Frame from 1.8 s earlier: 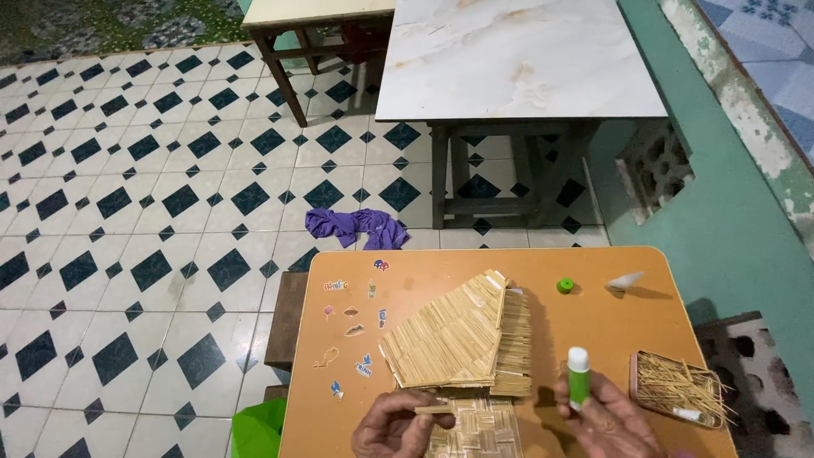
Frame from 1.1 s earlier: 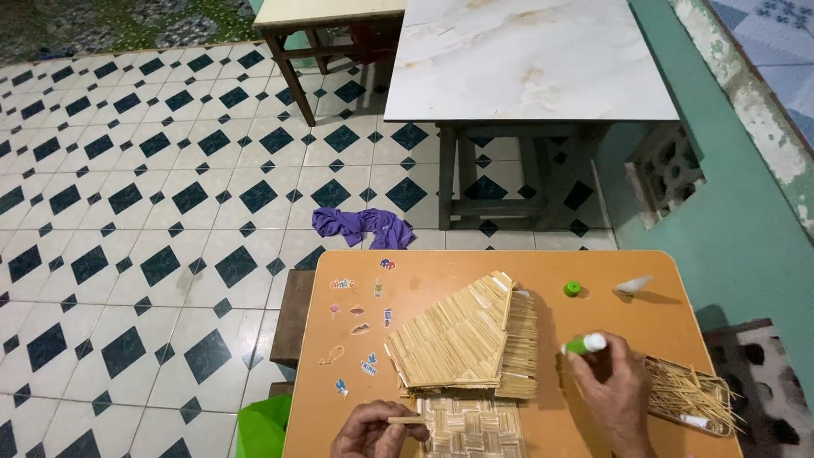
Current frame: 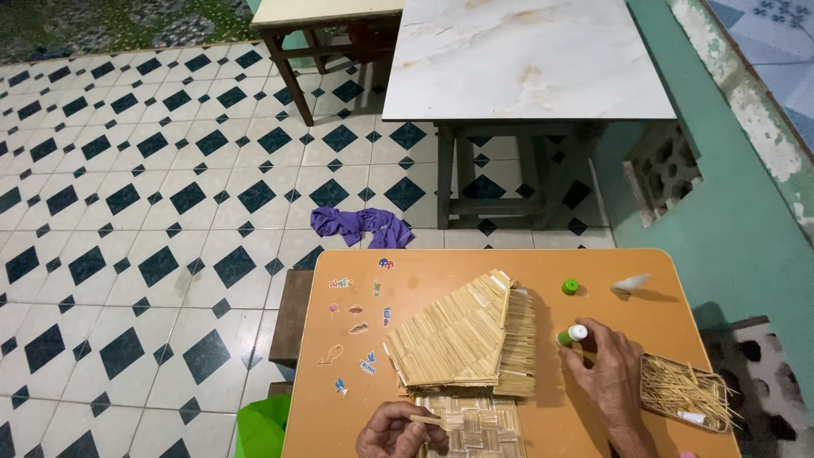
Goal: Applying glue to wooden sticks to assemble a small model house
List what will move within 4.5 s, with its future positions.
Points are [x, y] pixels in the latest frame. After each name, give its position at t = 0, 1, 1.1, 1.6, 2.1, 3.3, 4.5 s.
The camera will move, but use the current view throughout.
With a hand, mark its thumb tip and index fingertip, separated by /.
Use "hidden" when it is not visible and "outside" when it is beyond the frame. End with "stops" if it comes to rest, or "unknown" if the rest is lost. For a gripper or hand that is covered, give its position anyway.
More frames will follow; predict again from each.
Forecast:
short flat wooden stick: [426, 420] [448, 424] [448, 424] [453, 425] [476, 429] hidden hidden
left hand: [423, 421]/[423, 414] [442, 421]/[444, 419] [443, 422]/[444, 420] [448, 427]/[447, 420] [434, 428]/[440, 421] [454, 415]/[455, 411] [454, 416]/[457, 404]
right hand: [561, 354]/[581, 321] [471, 440]/[468, 422] [466, 434]/[466, 423] [469, 428]/[464, 427] [492, 424]/[494, 425] [478, 405]/[480, 415] [477, 397]/[482, 405]

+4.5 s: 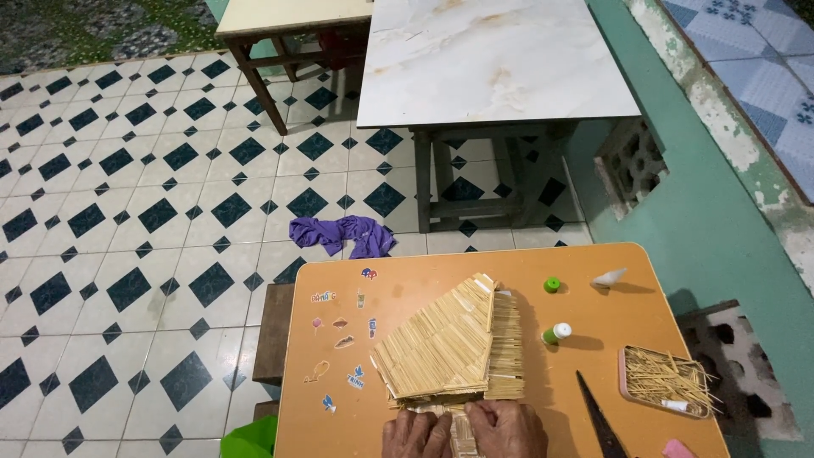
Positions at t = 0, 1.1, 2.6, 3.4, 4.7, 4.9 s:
right hand: [467, 404]/[472, 410] [477, 417]/[472, 409] [470, 412]/[465, 406] stops

